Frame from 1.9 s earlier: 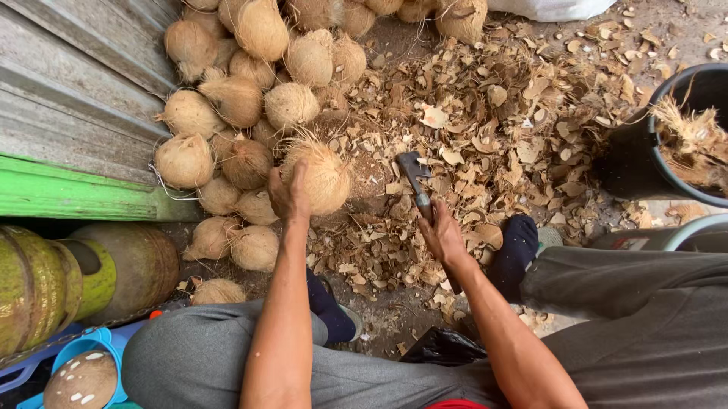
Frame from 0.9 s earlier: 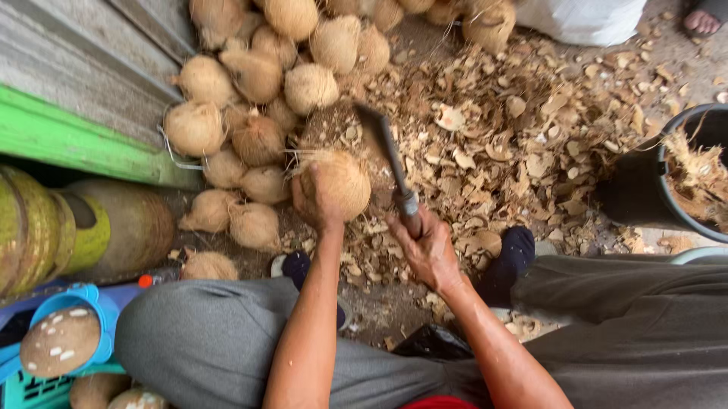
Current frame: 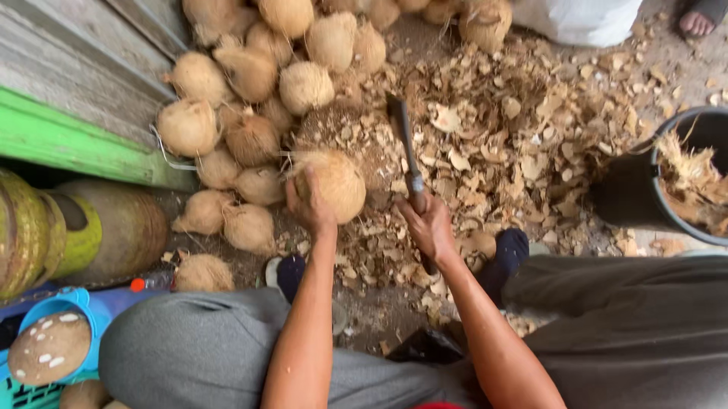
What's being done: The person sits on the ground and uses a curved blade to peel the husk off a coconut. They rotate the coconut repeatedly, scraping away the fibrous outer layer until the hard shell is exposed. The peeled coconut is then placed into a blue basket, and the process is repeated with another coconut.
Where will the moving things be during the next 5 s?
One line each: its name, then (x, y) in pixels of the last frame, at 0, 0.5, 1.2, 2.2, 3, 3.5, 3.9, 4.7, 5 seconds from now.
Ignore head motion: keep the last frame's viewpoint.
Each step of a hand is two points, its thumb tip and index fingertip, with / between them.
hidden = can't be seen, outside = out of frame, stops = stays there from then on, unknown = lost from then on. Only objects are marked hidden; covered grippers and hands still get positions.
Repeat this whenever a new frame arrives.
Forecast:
hatchet with wooden handle: (415, 184) (429, 192) (436, 196) (445, 202) (439, 215) (405, 231) (411, 207) (413, 218) (397, 215)
left hand: (305, 172)/(305, 172) (300, 165)/(304, 167) (292, 166)/(301, 169) (297, 167)/(307, 170) (297, 170)/(306, 171) (301, 163)/(304, 161) (300, 158)/(313, 161) (312, 157)/(313, 159) (308, 149)/(308, 155)
right hand: (401, 204)/(417, 223) (413, 205)/(422, 223) (419, 186)/(431, 170) (496, 170)/(490, 185) (429, 219)/(440, 207) (395, 242)/(400, 241) (393, 229)/(397, 223) (389, 228)/(403, 248) (380, 225)/(391, 243)

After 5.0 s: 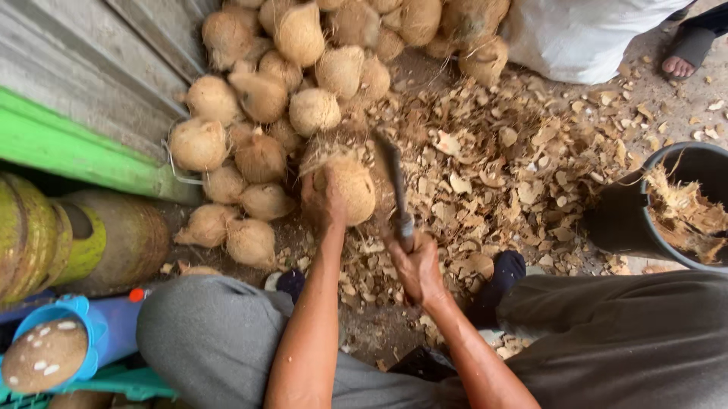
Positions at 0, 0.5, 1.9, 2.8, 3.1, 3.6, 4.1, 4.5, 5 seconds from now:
light brown hairy coconut: (342, 191) (350, 191) (353, 184) (353, 202) (348, 195) (349, 205) (355, 205) (352, 203) (340, 194)
hatchet with wooden handle: (405, 226) (403, 226) (406, 219) (399, 238) (413, 213) (409, 228) (405, 234) (400, 234) (403, 228)
left hand: (323, 159)/(321, 166) (334, 160)/(319, 165) (336, 169)/(339, 175) (338, 171)/(341, 172) (335, 178)/(337, 182) (333, 173)/(337, 179) (338, 171)/(343, 181) (345, 176)/(339, 171) (320, 169)/(325, 171)

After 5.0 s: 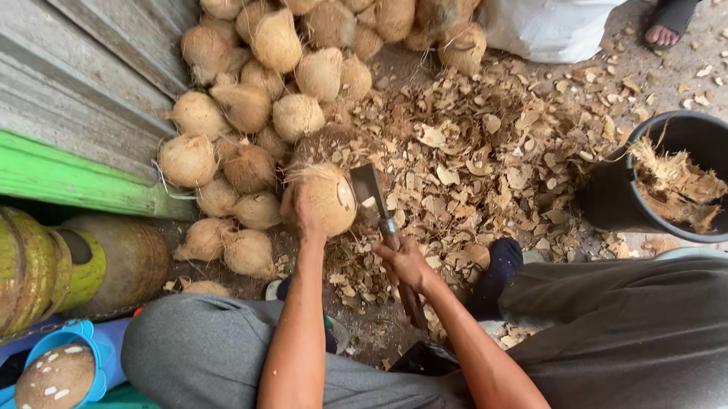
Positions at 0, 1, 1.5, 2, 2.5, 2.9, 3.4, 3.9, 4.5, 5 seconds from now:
hatchet with wooden handle: (388, 228) (383, 222) (405, 214) (388, 218) (397, 218) (385, 229) (404, 222) (387, 223) (383, 228) (375, 227)
left hand: (300, 177)/(307, 179) (313, 170)/(326, 181) (309, 172)/(321, 183) (320, 172)/(319, 171) (305, 184)/(313, 185) (316, 175)/(324, 181) (311, 181)/(325, 189) (322, 182)/(314, 181) (316, 182)/(310, 175) (306, 168)/(308, 173)
right hand: (373, 249)/(385, 258) (369, 231)/(379, 247) (377, 234)/(377, 245) (378, 230)/(387, 249) (386, 235)/(398, 241) (375, 241)/(390, 260) (380, 239)/(381, 248) (376, 236)/(385, 253) (372, 248)/(375, 252) (366, 243)/(380, 254)

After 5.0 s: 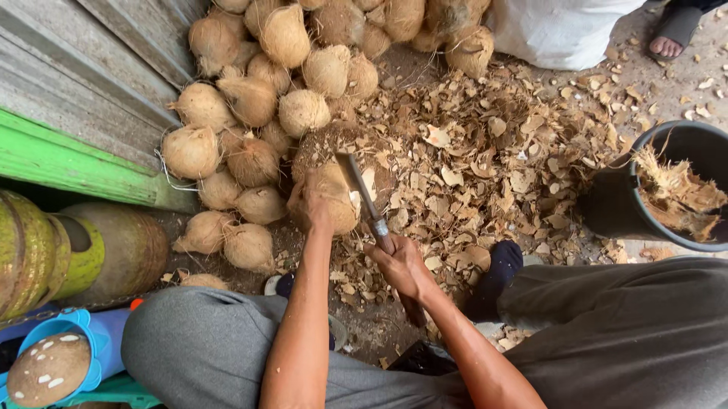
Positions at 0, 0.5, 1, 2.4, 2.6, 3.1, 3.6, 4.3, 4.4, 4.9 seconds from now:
left hand: (311, 168)/(313, 173) (308, 181)/(312, 187) (310, 174)/(319, 179) (317, 178)/(322, 181) (318, 186)/(314, 175) (311, 179)/(316, 184) (313, 177)/(319, 183) (336, 187)/(309, 169) (329, 179)/(314, 167) (321, 172)/(321, 171)

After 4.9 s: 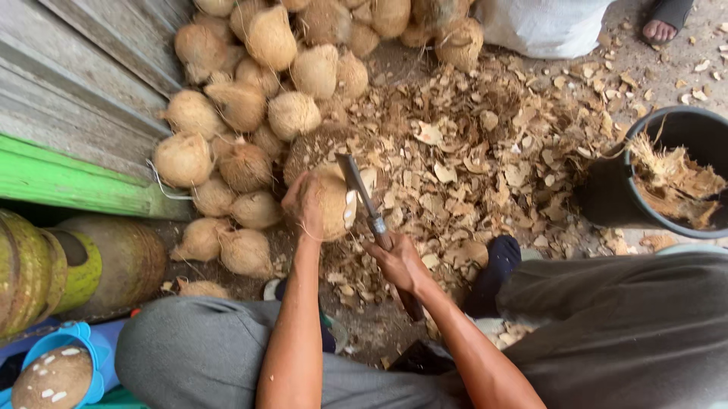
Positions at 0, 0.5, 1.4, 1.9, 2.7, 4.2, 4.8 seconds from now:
hatchet with wooden handle: (378, 226) (379, 223) (375, 227) (368, 221) (381, 233) (372, 221) (392, 224)
left hand: (311, 171)/(312, 169) (315, 172)/(314, 168) (314, 180)/(304, 177) (302, 171)/(305, 177) (307, 181)/(305, 185) (299, 186)/(307, 183) (302, 178)/(301, 184)
right hand: (367, 244)/(373, 243) (366, 236)/(373, 250) (367, 251)/(367, 245) (362, 246)/(366, 244) (371, 239)/(375, 233) (359, 241)/(371, 251) (373, 228)/(381, 239)

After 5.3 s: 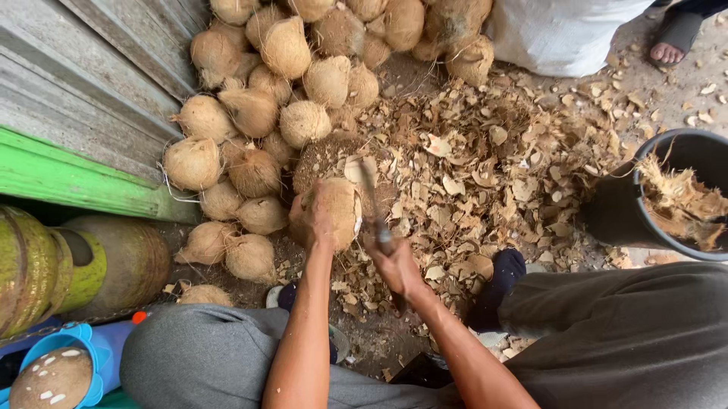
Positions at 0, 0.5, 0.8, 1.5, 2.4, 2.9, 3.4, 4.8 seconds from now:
left hand: (311, 184)/(316, 192) (324, 192)/(320, 194) (326, 188)/(316, 191) (311, 184)/(312, 191) (310, 187)/(306, 190) (317, 186)/(309, 190) (315, 191)/(308, 195) (316, 177)/(313, 182)
right hand: (369, 246)/(377, 256) (373, 250)/(381, 257) (373, 252)/(384, 262) (372, 244)/(382, 253) (375, 247)/(386, 253) (365, 242)/(379, 256) (372, 243)/(369, 233) (364, 244)/(377, 256)

